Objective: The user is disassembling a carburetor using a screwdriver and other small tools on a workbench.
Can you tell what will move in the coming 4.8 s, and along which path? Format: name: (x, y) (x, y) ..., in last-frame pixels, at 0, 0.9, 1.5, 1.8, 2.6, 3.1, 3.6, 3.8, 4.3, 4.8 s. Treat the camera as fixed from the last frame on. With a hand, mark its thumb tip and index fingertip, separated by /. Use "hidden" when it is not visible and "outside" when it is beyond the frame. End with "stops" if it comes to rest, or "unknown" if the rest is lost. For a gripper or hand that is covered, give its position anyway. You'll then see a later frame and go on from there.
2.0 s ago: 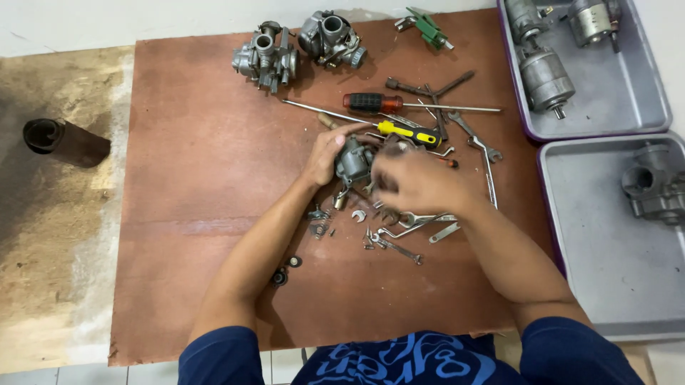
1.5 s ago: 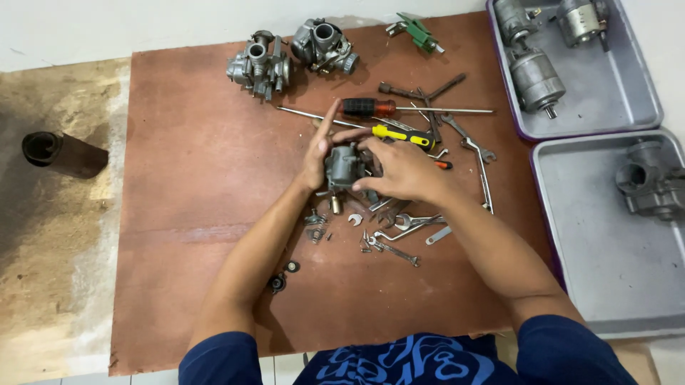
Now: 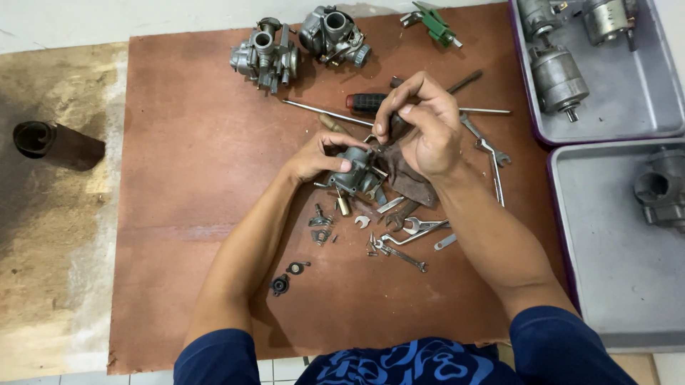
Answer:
short dark-handled screwdriver: (397, 126) (381, 131) (386, 132) (375, 133) (372, 144) (380, 147) (371, 132) (383, 136) stops
right hand: (407, 107)/(401, 103) (383, 116)/(375, 109) (385, 114)/(374, 107) (365, 140)/(360, 130) (379, 128)/(368, 138) (388, 125)/(378, 134) (375, 111)/(367, 117) (353, 140)/(356, 134) (369, 105)/(368, 146) (371, 95)/(382, 135)

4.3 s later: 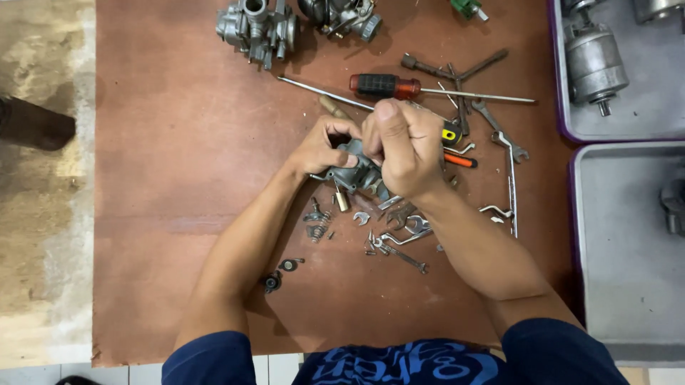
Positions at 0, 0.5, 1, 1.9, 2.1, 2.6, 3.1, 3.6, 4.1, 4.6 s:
small grey carburetor body: (351, 167) (351, 166) (352, 167) (357, 166) (357, 165) (356, 167) (361, 159) stops
short dark-handled screwdriver: (396, 143) (394, 140) (392, 143) (394, 143) (386, 151) (394, 145) (398, 139) (418, 134) (417, 155) (417, 177)
left hand: (353, 162)/(361, 145) (351, 162)/(362, 146) (351, 164)/(364, 146) (354, 162)/(366, 146) (354, 160)/(370, 144) (336, 149)/(383, 123) (353, 182)/(387, 139) (351, 165)/(381, 133) (357, 167)/(385, 137) (361, 169)/(380, 145)
right hand: (382, 106)/(377, 149) (385, 94)/(394, 139) (364, 143)/(390, 129) (382, 157)/(395, 139) (389, 165)/(391, 155) (390, 158)/(384, 150) (389, 150)/(404, 145) (400, 148)/(406, 137) (402, 171)/(398, 153) (400, 188)/(397, 170)

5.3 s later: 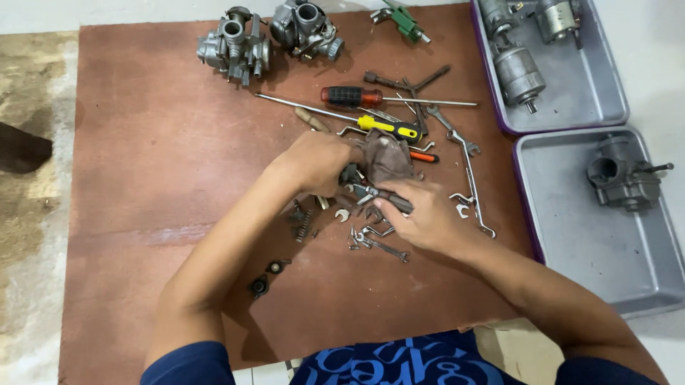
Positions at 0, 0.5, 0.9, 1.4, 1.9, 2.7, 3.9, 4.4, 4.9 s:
small grey carburetor body: (349, 175) (351, 176) (347, 174) (349, 172) (347, 170) (348, 174) (325, 142) stops
short dark-handled screwdriver: (392, 199) (380, 195) (376, 196) (377, 192) (364, 176) (380, 196) (362, 115) (369, 112) (375, 119)
left hand: (331, 183)/(352, 169) (336, 178)/(352, 166) (337, 176)/(349, 160) (343, 176)/(349, 158) (342, 181)/(347, 157) (343, 184)/(351, 158) (329, 165)/(327, 141) (326, 164)/(324, 143) (330, 162)/(334, 137)
right hand: (378, 202)/(379, 185) (370, 202)/(371, 191) (363, 194)/(361, 186) (363, 189)/(361, 186) (361, 201)/(362, 193) (374, 203)/(380, 180) (347, 127)/(362, 93) (357, 121)/(364, 93) (350, 129)/(355, 106)

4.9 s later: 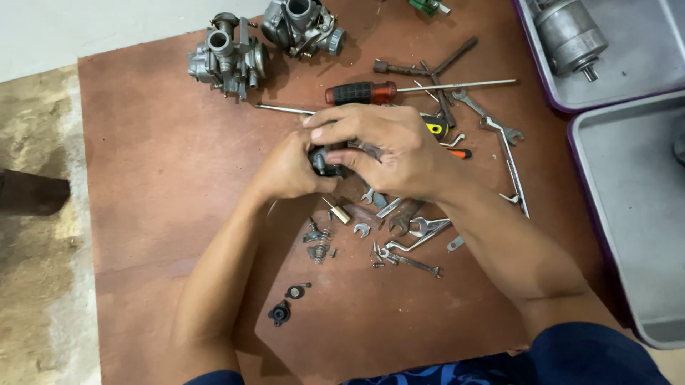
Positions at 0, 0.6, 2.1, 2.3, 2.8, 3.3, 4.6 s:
short dark-handled screwdriver: (351, 145) hidden (354, 164) (353, 159) (350, 147) (355, 165) (340, 144)
right hand: (327, 160)/(322, 138) (342, 157)/(326, 158) (322, 191)/(329, 154) (329, 168)/(328, 148) (337, 153)/(328, 135) (326, 188)/(325, 149) (336, 156)/(328, 136)

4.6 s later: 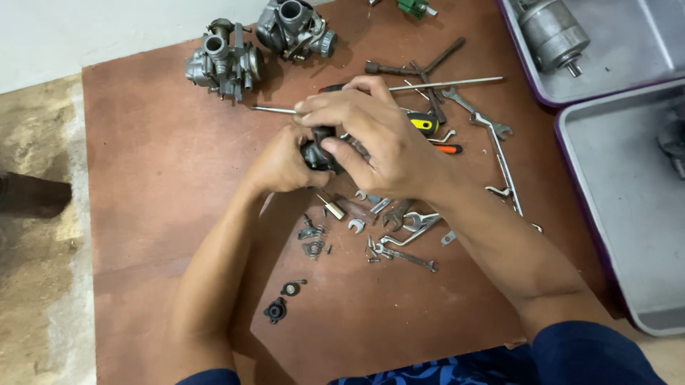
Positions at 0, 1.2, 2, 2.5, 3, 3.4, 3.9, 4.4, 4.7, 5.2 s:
short dark-handled screwdriver: (326, 133) (337, 141) (332, 136) (343, 145) (336, 133) (331, 134) (325, 138) (322, 140) (324, 142) (327, 150)
left hand: (325, 175)/(323, 156) (329, 176)/(332, 150) (331, 167)/(328, 146) (333, 167)/(325, 144) (335, 169)/(331, 143) (334, 169)/(328, 146) (331, 170)/(330, 139) (331, 167)/(332, 140) (333, 168)/(334, 130) (334, 171)/(329, 134)
right hand: (325, 145)/(314, 124) (346, 130)/(332, 118) (335, 138)/(317, 120) (322, 154)/(339, 130) (327, 138)/(318, 123) (326, 145)/(310, 119) (327, 144)/(310, 125) (327, 141)/(307, 117) (323, 153)/(311, 135) (322, 165)/(311, 133)

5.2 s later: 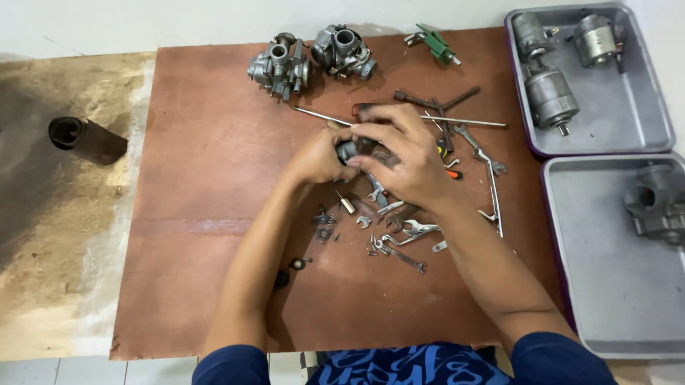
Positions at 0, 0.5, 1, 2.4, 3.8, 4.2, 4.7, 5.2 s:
short dark-handled screwdriver: (366, 144) (371, 136) (366, 145) (366, 144) (374, 159) (376, 160) (383, 163) (392, 229)
left hand: (355, 174)/(357, 143) (354, 175)/(357, 151) (353, 174)/(360, 148) (355, 178)/(358, 154) (348, 187)/(363, 143) (349, 187)/(363, 144) (349, 188)/(362, 145) (350, 182)/(362, 141)
right hand: (358, 156)/(359, 127) (365, 144)/(368, 108) (354, 156)/(351, 136) (375, 148)/(361, 129) (359, 161)/(369, 155) (360, 160)/(370, 154) (367, 161)/(373, 153) (388, 241)/(391, 232)

